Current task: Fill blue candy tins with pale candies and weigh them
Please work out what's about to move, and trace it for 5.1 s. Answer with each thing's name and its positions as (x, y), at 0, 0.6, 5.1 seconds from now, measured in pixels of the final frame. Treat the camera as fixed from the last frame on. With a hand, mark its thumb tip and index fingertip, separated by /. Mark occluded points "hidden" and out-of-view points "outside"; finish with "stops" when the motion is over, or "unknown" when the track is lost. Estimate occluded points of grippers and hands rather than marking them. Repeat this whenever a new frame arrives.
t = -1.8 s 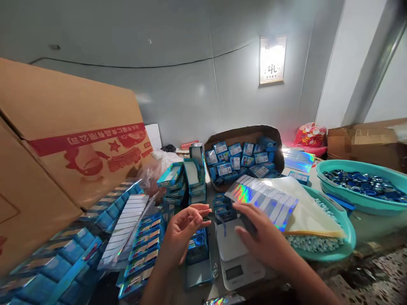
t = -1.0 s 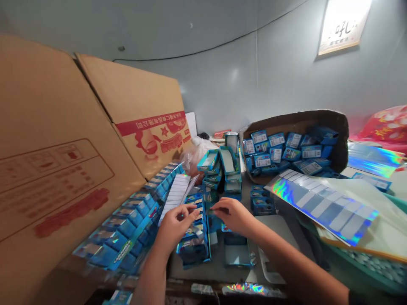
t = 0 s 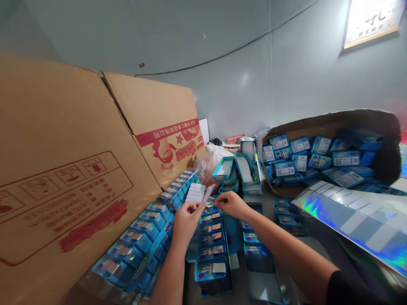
white label sheets in plastic sleeve: (196, 198) (193, 210) (196, 212)
left hand: (205, 203)/(196, 211) (185, 224)/(173, 243) unknown
right hand: (214, 204)/(213, 208) (216, 199)/(213, 191) (274, 282)/(248, 263)

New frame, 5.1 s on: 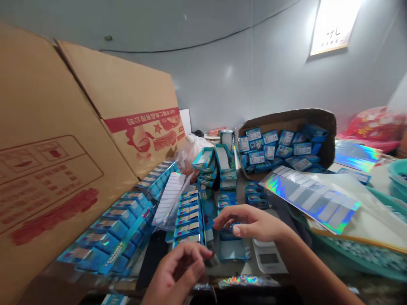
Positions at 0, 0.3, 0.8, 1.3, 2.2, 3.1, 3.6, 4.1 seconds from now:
holographic sticker sheet: (309, 197) (309, 197) (309, 197) (309, 197) (309, 197) (310, 193) (310, 190) (312, 189)
small holographic sticker: hidden (243, 228) (236, 218) stops
right hand: (230, 233)/(214, 226) (250, 228)/(246, 227) (243, 215)/(246, 215) (244, 217)/(249, 218) (253, 229)/(252, 227) (332, 208)/(329, 201) (333, 205)/(328, 203) (336, 206)/(330, 202)

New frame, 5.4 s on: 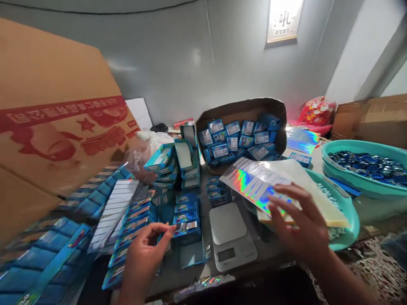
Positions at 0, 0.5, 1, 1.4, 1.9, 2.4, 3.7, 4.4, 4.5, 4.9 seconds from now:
small holographic sticker: (179, 227) (189, 218) (186, 214) (189, 215) stops
left hand: (174, 227)/(168, 232) (182, 211)/(178, 217) (184, 208)/(183, 213) (185, 208)/(184, 215) (184, 210)/(183, 217) (181, 207)/(178, 200) (271, 190)/(275, 190) stops
right hand: (269, 208)/(264, 197) (194, 210)/(194, 212) (190, 212)/(189, 204) (194, 211)/(195, 207) (195, 213)/(199, 208) (191, 214)/(198, 217) (282, 194)/(280, 191) (282, 194)/(280, 190) (282, 194)/(279, 190) (280, 192)/(278, 194)

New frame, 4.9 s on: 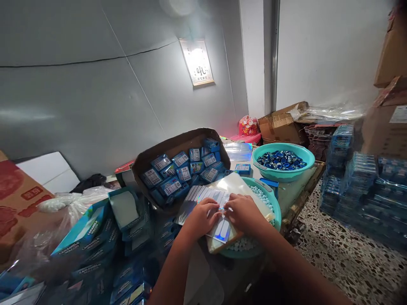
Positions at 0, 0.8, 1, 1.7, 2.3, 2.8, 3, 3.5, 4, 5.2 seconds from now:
holographic sticker sheet: (209, 210) (202, 218) (204, 224) (202, 230) (203, 232) (213, 227) (210, 236) stops
small holographic sticker: hidden hidden hidden hidden (222, 208) (120, 285) outside outside (131, 281) (135, 279)
left hand: (219, 214)/(221, 210) (217, 214)/(221, 203) (220, 210)/(222, 209) (220, 208)/(224, 203) (219, 210)/(223, 213) (111, 288)/(99, 298) outside outside (117, 282)/(110, 291) (108, 291)/(118, 275)
right hand: (225, 213)/(225, 215) (232, 211)/(226, 212) (230, 206)/(225, 211) (229, 206)/(221, 210) (228, 205)/(220, 208) (236, 202)/(231, 196) (223, 211)/(220, 198) (115, 303)/(122, 293) (139, 269)/(147, 277) outside

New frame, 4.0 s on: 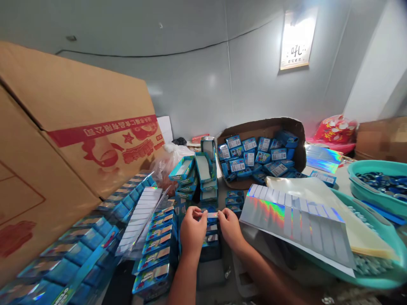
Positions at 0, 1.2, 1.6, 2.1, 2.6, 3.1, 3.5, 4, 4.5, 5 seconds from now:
holographic sticker sheet: (294, 222) (294, 222) (293, 213) (296, 218) (292, 223) (290, 222) (286, 220) (311, 214) stops
small holographic sticker: hidden hidden hidden hidden hidden hidden (250, 225) (221, 206) (208, 201) (210, 204)
left hand: (206, 210)/(201, 213) (200, 212)/(204, 206) (287, 220)/(283, 195) (295, 223)/(293, 211) (281, 215)/(279, 199) (278, 218)/(281, 214) (243, 219)/(244, 224) (213, 206)/(210, 207) (203, 197)/(204, 203) (204, 204)/(205, 208)
right hand: (219, 211)/(222, 220) (214, 236)/(220, 242) (314, 227)/(311, 199) (314, 222)/(310, 217) (318, 221)/(311, 225) (317, 222)/(310, 224) (321, 221)/(315, 222) (264, 211)/(259, 199) (211, 200)/(211, 201) (218, 208)/(213, 199)

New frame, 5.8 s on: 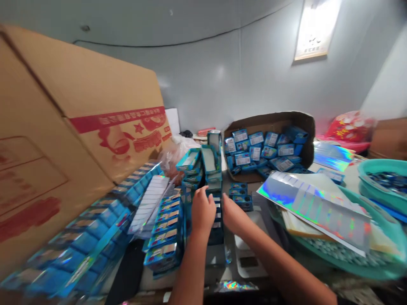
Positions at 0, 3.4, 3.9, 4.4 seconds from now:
clear plastic bag: hidden (323, 206) (341, 221) outside
left hand: (209, 195)/(208, 189) (292, 254)/(273, 218) unknown
right hand: (224, 209)/(217, 197) (345, 240)/(341, 243) (367, 288)/(374, 301) outside

